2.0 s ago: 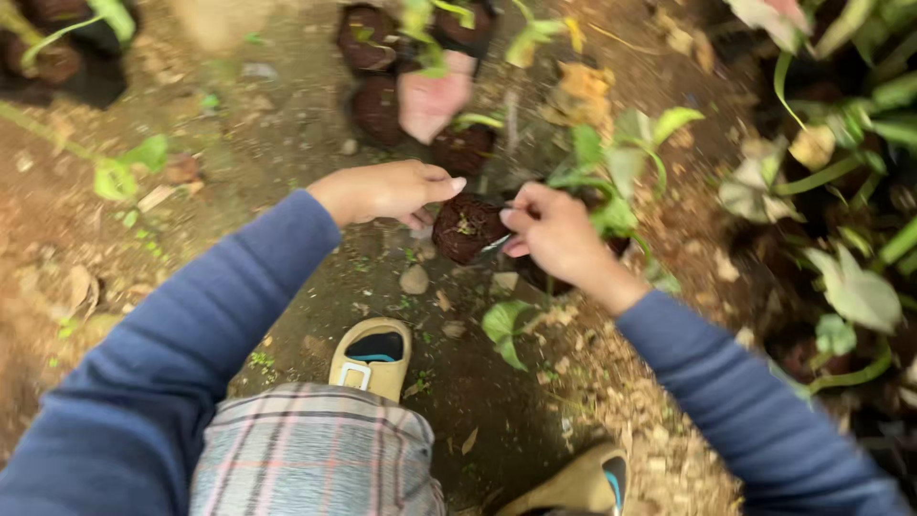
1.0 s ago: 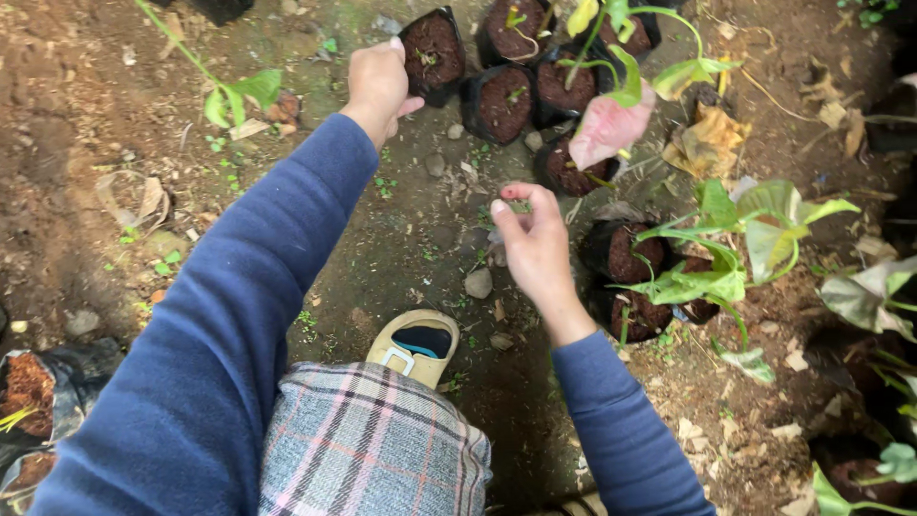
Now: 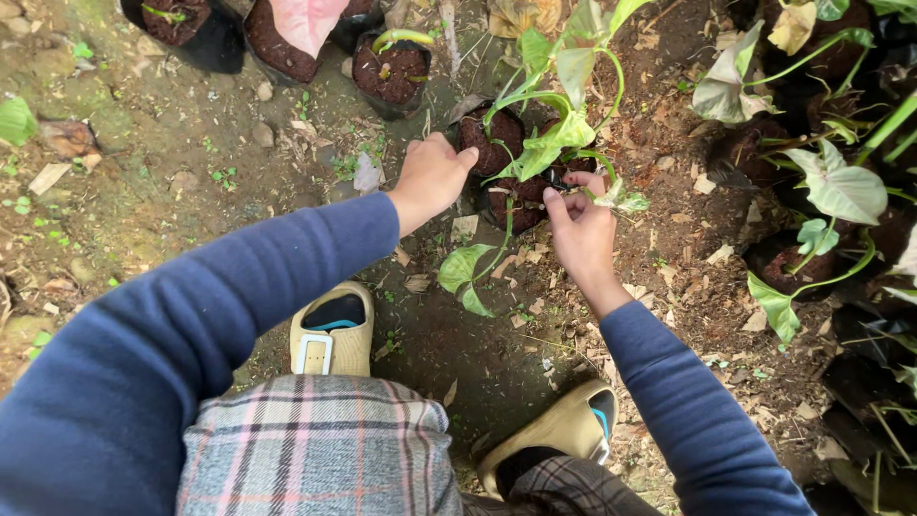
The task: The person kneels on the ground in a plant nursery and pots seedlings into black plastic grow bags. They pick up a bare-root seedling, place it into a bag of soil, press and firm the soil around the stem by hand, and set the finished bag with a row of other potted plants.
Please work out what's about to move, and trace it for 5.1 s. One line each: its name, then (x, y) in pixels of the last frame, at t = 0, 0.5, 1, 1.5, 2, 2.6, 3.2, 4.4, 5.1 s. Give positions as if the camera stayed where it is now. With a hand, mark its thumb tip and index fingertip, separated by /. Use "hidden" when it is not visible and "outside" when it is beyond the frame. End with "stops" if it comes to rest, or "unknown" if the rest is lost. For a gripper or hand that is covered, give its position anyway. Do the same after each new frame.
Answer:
black grow bag with leafy green plant: (490, 139) (496, 140) (326, 207) (127, 133) (135, 123) (57, 96) stops
black grow bag with long-stemmed variegated plant: (573, 169) (581, 169) (445, 196) (194, 105) (206, 99) (163, 89) stops
black grow bag with drooping green leaf: (516, 201) (521, 201) (469, 279) (231, 187) (210, 183) (153, 160) stops
left hand: (474, 152)/(451, 164) (476, 147)/(464, 161) (308, 225)/(320, 224) (163, 166)/(175, 164) (188, 158)/(198, 179) (200, 162)/(117, 145) (730, 255)/(789, 236) (595, 241)/(612, 218) (597, 268)/(614, 233)
right hand: (552, 192)/(568, 181) (558, 191)/(563, 192) (507, 234)/(501, 225) (269, 142)/(270, 131) (265, 139)/(268, 125) (339, 167)/(337, 147) (666, 344)/(674, 331) (639, 285)/(636, 290) (617, 291)/(624, 288)

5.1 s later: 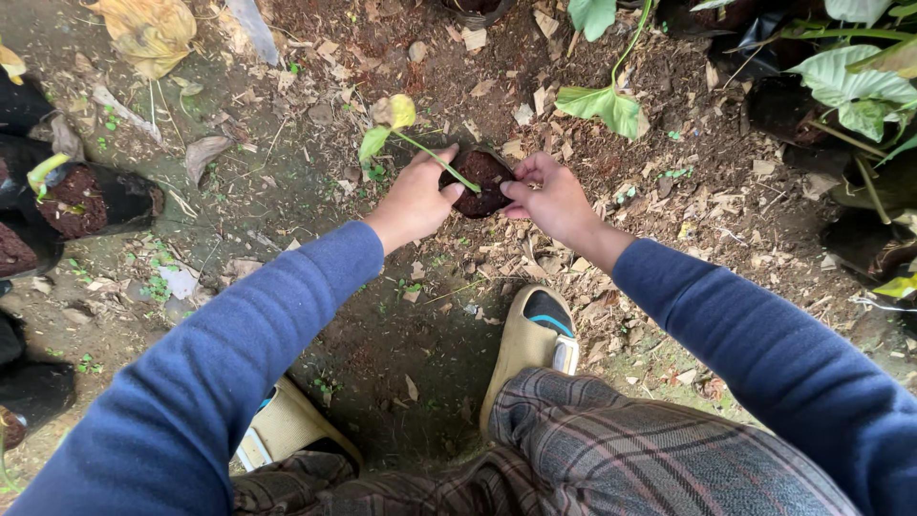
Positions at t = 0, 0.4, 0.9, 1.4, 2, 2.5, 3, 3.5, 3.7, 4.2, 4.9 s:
black grow bag with yellow-and-green-leaved seedling: (479, 183) (463, 179) (465, 179) (465, 179) (469, 181) (241, 256) (125, 260) (71, 284) stops
black grow bag with pale-leaved seedling: hidden hidden hidden hidden hidden hidden hidden outside outside outside (470, 181)
left hand: (464, 184)/(458, 138) (450, 181)/(446, 155) (453, 181)/(447, 159) (452, 181)/(447, 161) (464, 175)/(451, 162) (256, 256)/(257, 249) (145, 260)/(169, 250) (288, 247)/(296, 248) (326, 137)/(334, 123) (430, 89)/(426, 67) (429, 155)/(423, 132)
right hand: (504, 187)/(514, 177) (481, 188)/(505, 180) (467, 197)/(510, 178) (464, 198)/(508, 176) (480, 175)/(514, 175) (483, 174)/(486, 173) (266, 355)/(242, 320) unknown

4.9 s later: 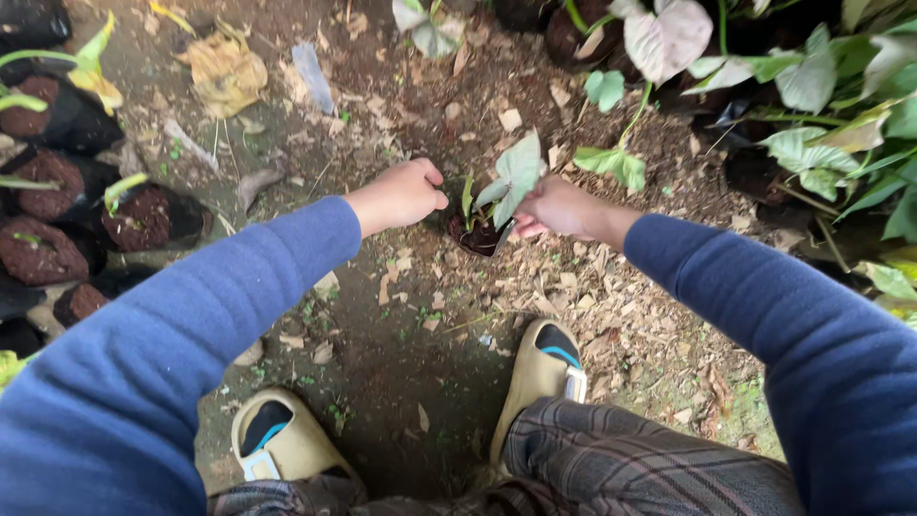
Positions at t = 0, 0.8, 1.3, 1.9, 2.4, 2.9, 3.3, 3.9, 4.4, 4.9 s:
black grow bag with pale-leaved seedling: (480, 226) (475, 206) (467, 201) (362, 210) (207, 265) (186, 271) stops
left hand: (442, 202)/(436, 183) (447, 200)/(436, 212) (436, 190)/(425, 202) (337, 232)/(338, 244) (177, 295)/(162, 295) (228, 172)/(212, 125) (536, 131)/(550, 150) (705, 203)/(696, 197) (812, 325)/(804, 307) (789, 333)/(780, 321)
right hand: (514, 206)/(513, 213) (510, 194)/(501, 193) (532, 231)/(548, 233) (402, 203)/(399, 201) (225, 254)/(236, 259) (281, 240)/(273, 223) (533, 208)/(533, 196) (651, 282)/(654, 256) (749, 319)/(722, 315) (798, 301)/(779, 300)

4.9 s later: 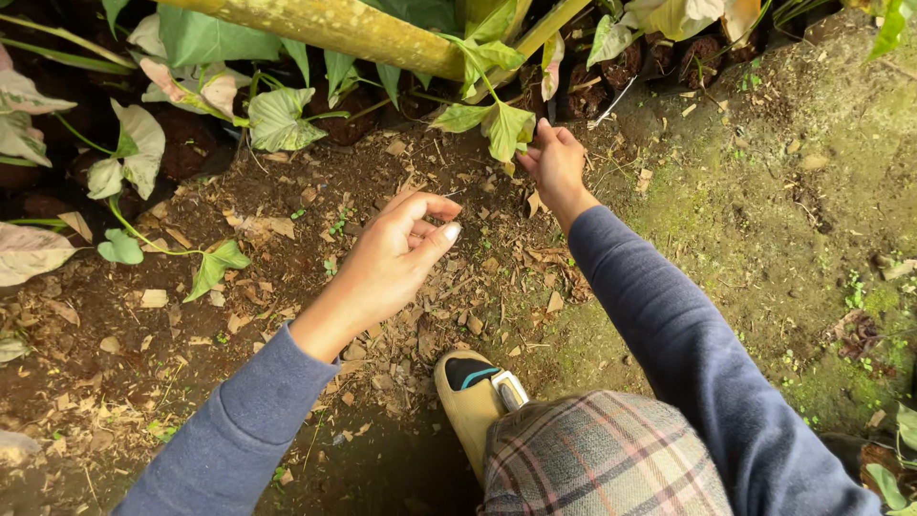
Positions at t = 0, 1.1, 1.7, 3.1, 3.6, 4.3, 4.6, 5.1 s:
black grow bag with pink-leaved seedling: (533, 115) (392, 281) (372, 287) (361, 292) (365, 291) (348, 299) (342, 305) (341, 306)
left hand: (455, 230)/(456, 216) (355, 297)/(348, 269) (324, 299)/(317, 301) (377, 324)/(377, 333) (364, 318)/(371, 320) (350, 315)/(335, 332) stops
right hand: (542, 111)/(534, 125) (418, 274)/(425, 285) (396, 280)/(402, 289) (370, 304)/(367, 293) (371, 280)/(374, 277) (379, 282)/(377, 275) (371, 304)/(366, 295) (371, 288)/(371, 275)

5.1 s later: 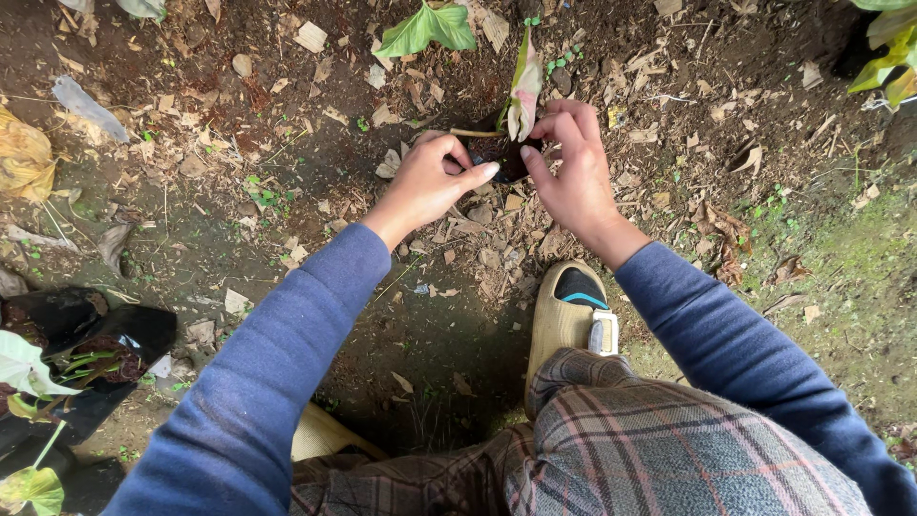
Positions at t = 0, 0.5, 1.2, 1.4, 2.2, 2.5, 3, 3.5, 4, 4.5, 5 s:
black grow bag with pink-leaved seedling: (497, 153) (498, 154) (491, 157) (491, 156) (491, 160) (392, 168) (171, 314) (159, 318) hidden hidden hidden
black grow bag with leafless stub: hidden hidden hidden hidden hidden hidden hidden hidden (880, 67) (880, 67) (721, 136)
left hand: (492, 171)/(462, 176) (496, 175)/(461, 176) (494, 179)/(460, 176) (494, 178)/(457, 176) (476, 161)/(468, 171) (406, 181)/(403, 190) (235, 308)/(242, 302) (294, 156)/(331, 150) (609, 114)/(609, 108) (603, 128)/(608, 126) (582, 138)/(583, 136)
right hand: (527, 152)/(537, 137) (529, 156)/(538, 141) (526, 162)/(535, 146) (525, 164)/(534, 148) (518, 162)/(534, 147) (498, 156)/(500, 142) (411, 177)/(410, 176) (424, 173)/(424, 175) (701, 127)/(692, 126) (865, 80)/(847, 80) (737, 172)/(726, 162)

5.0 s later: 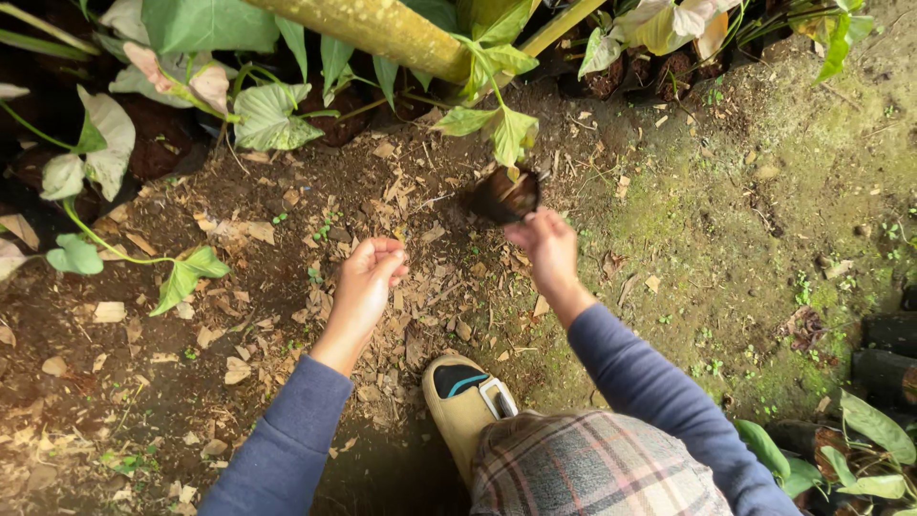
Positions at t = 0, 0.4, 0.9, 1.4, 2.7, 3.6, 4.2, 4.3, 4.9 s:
black grow bag with leafless stub: (503, 196) (415, 270) stops
left hand: (399, 254)/(402, 249) (392, 262)/(380, 251) (404, 287)/(388, 258) stops
right hand: (533, 214)/(522, 209) (448, 274)/(451, 278) (451, 272)/(445, 260) (423, 290)/(415, 275) (425, 300)/(430, 289) (420, 301)/(422, 291) (429, 289)/(421, 275) (428, 288)/(424, 279) (434, 289)/(435, 280)

